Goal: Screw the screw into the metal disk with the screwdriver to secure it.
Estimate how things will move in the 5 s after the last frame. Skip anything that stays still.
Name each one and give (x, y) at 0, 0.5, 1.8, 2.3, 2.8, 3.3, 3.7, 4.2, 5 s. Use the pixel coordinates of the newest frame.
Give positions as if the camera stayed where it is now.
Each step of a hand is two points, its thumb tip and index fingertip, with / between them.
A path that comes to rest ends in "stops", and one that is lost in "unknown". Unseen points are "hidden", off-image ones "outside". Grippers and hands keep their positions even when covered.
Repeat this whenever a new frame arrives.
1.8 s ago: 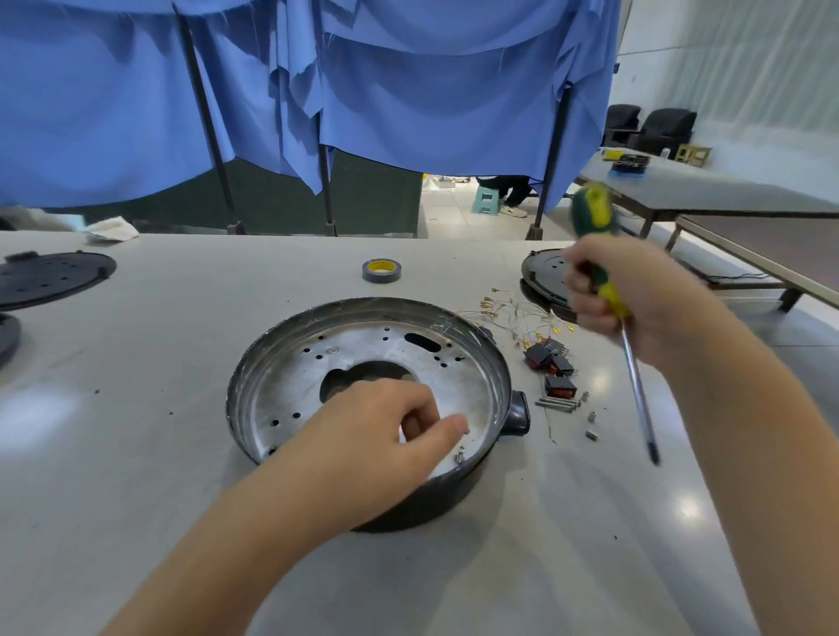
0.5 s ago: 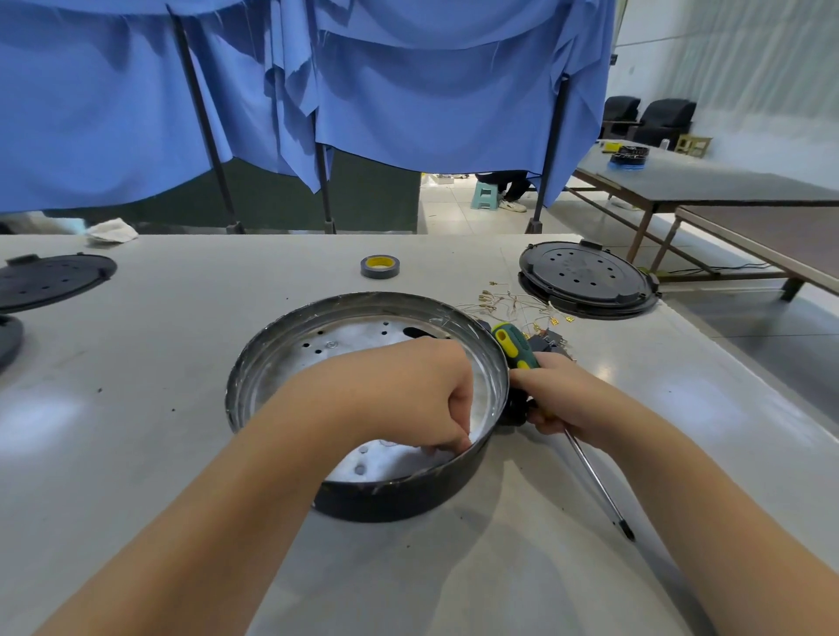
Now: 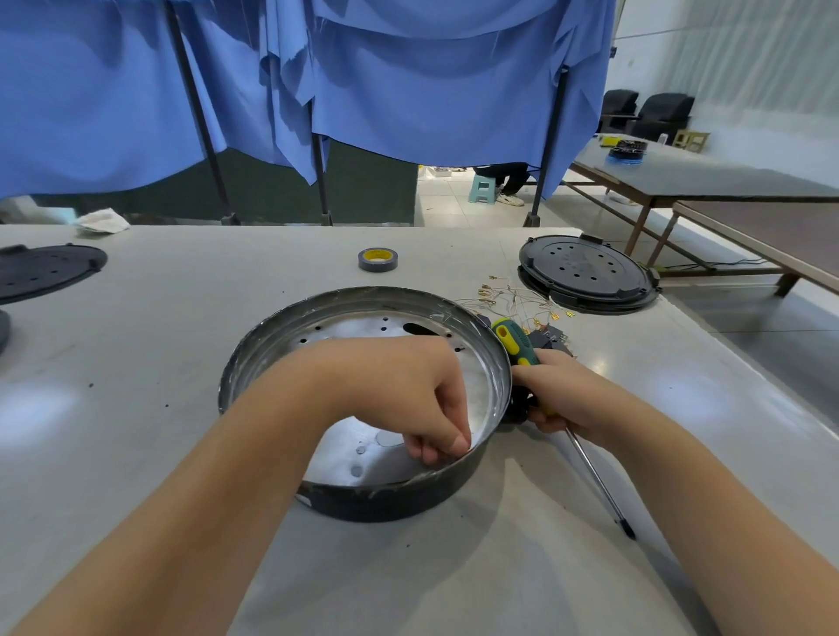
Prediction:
green and yellow screwdriver: (556, 414) (561, 415) (561, 414) (558, 413) (551, 414) (543, 426) (546, 429) (541, 435) (541, 435)
round metal disk with black rim: (366, 388) (366, 388) (366, 388) (367, 381) (366, 374) stops
left hand: (459, 440)/(463, 449) (456, 439)/(454, 446) (459, 437)/(458, 440) (488, 527)/(477, 404) (428, 475)/(417, 456) (443, 456)/(401, 456) (436, 451)/(387, 458) (424, 444)/(391, 457) (426, 447)/(395, 464)
right hand: (496, 377)/(502, 379) (498, 386)/(503, 377) (496, 386)/(503, 379) (497, 383)/(502, 379) (511, 357)/(527, 379) (508, 361)/(525, 358) (517, 355)/(537, 359) (438, 406)/(441, 414) (446, 419)/(439, 426)

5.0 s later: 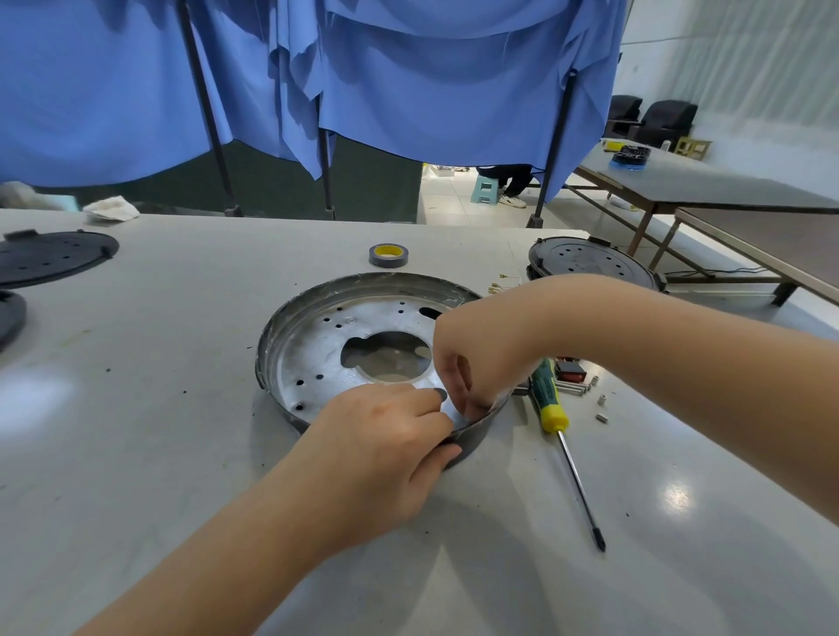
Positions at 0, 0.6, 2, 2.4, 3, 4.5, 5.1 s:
left hand: (448, 437)/(416, 453) (448, 432)/(413, 450) (461, 433)/(429, 455) (463, 440)/(434, 463) (463, 437)/(436, 459) (462, 446)/(434, 460) (444, 422)/(410, 435)
right hand: (465, 412)/(459, 417) (455, 402)/(460, 410) (465, 410)/(465, 415) (464, 410)/(465, 413) (459, 415)/(465, 410) (467, 402)/(485, 398) (447, 386)/(476, 390)

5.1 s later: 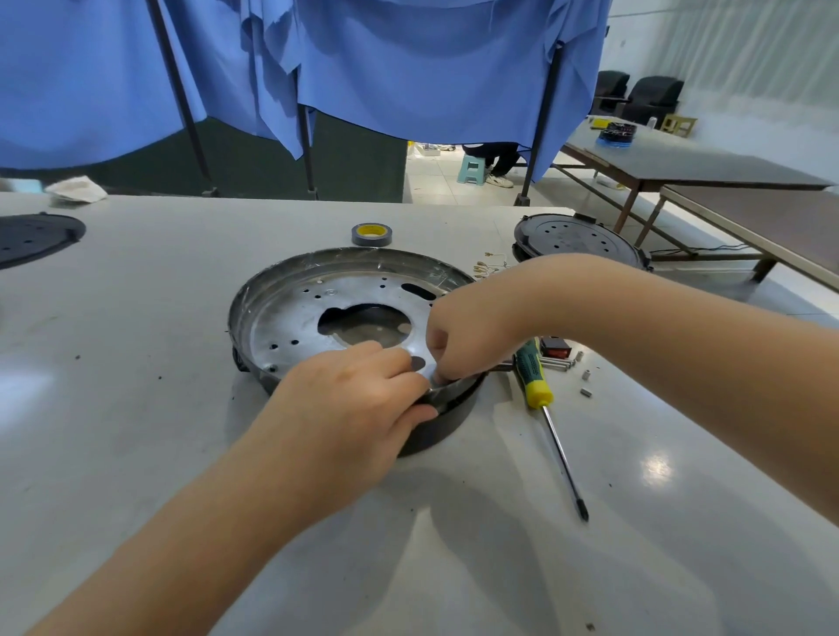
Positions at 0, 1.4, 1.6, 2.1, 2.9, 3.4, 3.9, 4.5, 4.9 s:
left hand: (427, 401)/(393, 415) (440, 411)/(409, 435) (441, 410)/(409, 433) (440, 410)/(407, 433) (434, 423)/(407, 421) (426, 432)/(405, 425) (432, 432)/(411, 425) (430, 433)/(409, 427) (432, 436)/(408, 434)
right hand: (431, 365)/(459, 369) (453, 392)/(469, 377) (450, 390)/(469, 377) (443, 376)/(473, 357) (430, 365)/(462, 361) (448, 380)/(450, 377) (425, 372)/(469, 362) (446, 366)/(451, 370) (433, 309)/(462, 332)

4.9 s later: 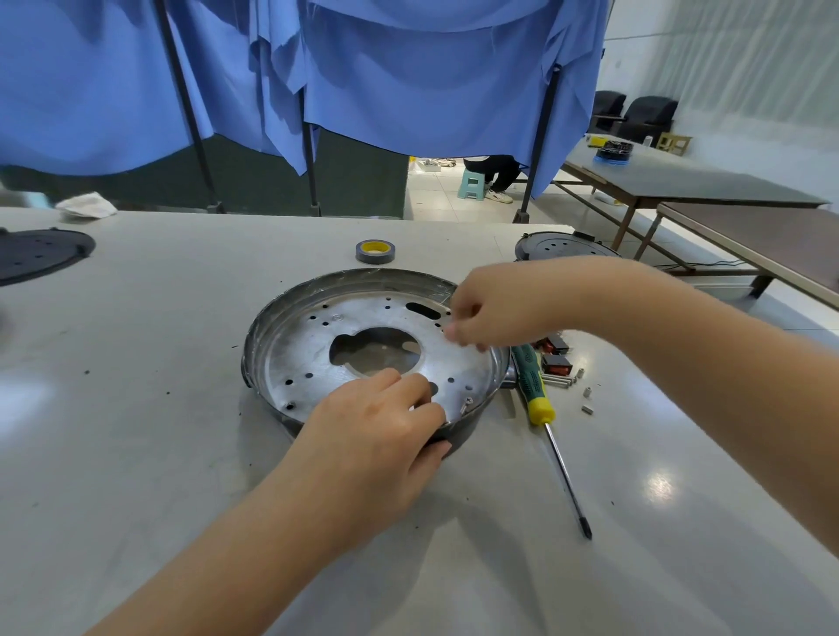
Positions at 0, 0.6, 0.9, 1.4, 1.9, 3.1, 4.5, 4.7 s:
green and yellow screwdriver: (545, 422) (541, 421) (553, 407) (513, 260) (500, 262) (525, 249) (533, 249) (533, 250)
left hand: (437, 452)/(414, 449) (455, 386)/(436, 418) (466, 401)/(469, 401) (472, 399)/(469, 405) (479, 403)/(469, 401) (473, 399)/(465, 404) (480, 402)/(469, 410) (480, 404)/(465, 406)
right hand: (438, 327)/(466, 349) (508, 372)/(540, 359) (528, 362)/(545, 341) (510, 189)/(531, 154) (502, 198)/(507, 151) (532, 184)/(539, 132) (541, 184)/(548, 131) (540, 186)/(548, 130)

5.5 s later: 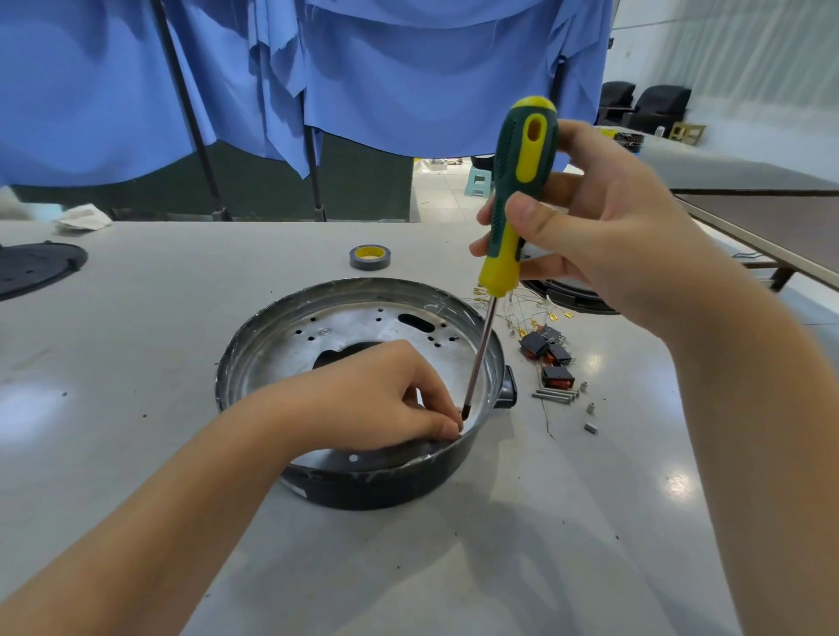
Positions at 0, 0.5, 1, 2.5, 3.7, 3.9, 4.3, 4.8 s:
green and yellow screwdriver: (499, 275) (501, 277) (493, 277) (498, 277) (492, 282) (491, 283) (493, 284) (483, 294)
left hand: (467, 424)/(466, 435) (470, 426)/(469, 439) (466, 430)/(453, 431) (472, 424)/(462, 425) (465, 431)/(461, 430) (465, 431)/(462, 427) (464, 420)/(432, 422) (447, 396)/(435, 419)
right hand: (504, 206)/(502, 148) (503, 210)/(502, 154) (493, 213)/(494, 160) (497, 213)/(497, 161) (493, 219)/(491, 169) (493, 219)/(491, 168) (496, 221)/(491, 169) (483, 236)/(472, 185)

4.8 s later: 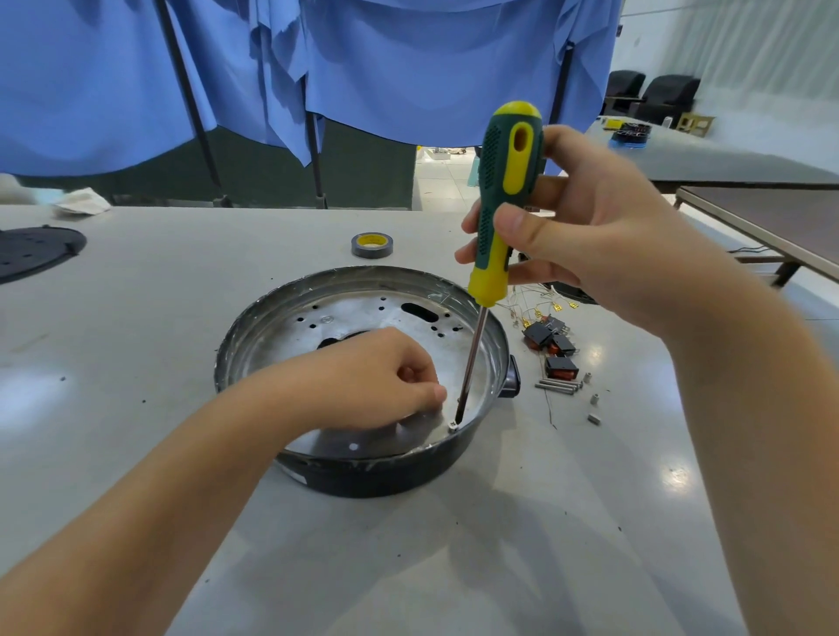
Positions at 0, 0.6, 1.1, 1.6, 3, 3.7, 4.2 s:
green and yellow screwdriver: (489, 281) (482, 286) (475, 296) (478, 291) (482, 296) (484, 293) (473, 296)
left hand: (450, 385)/(437, 409) (448, 416)/(467, 418) (456, 418)/(462, 418) (480, 380)/(478, 378) (478, 375)/(501, 371) (480, 367)/(490, 359) (486, 372)/(475, 364)
right hand: (490, 220)/(480, 166) (486, 225)/(473, 168) (450, 265)/(454, 192) (476, 249)/(448, 192) (502, 285)/(438, 214) (446, 268)/(443, 218) (444, 289)/(448, 242)

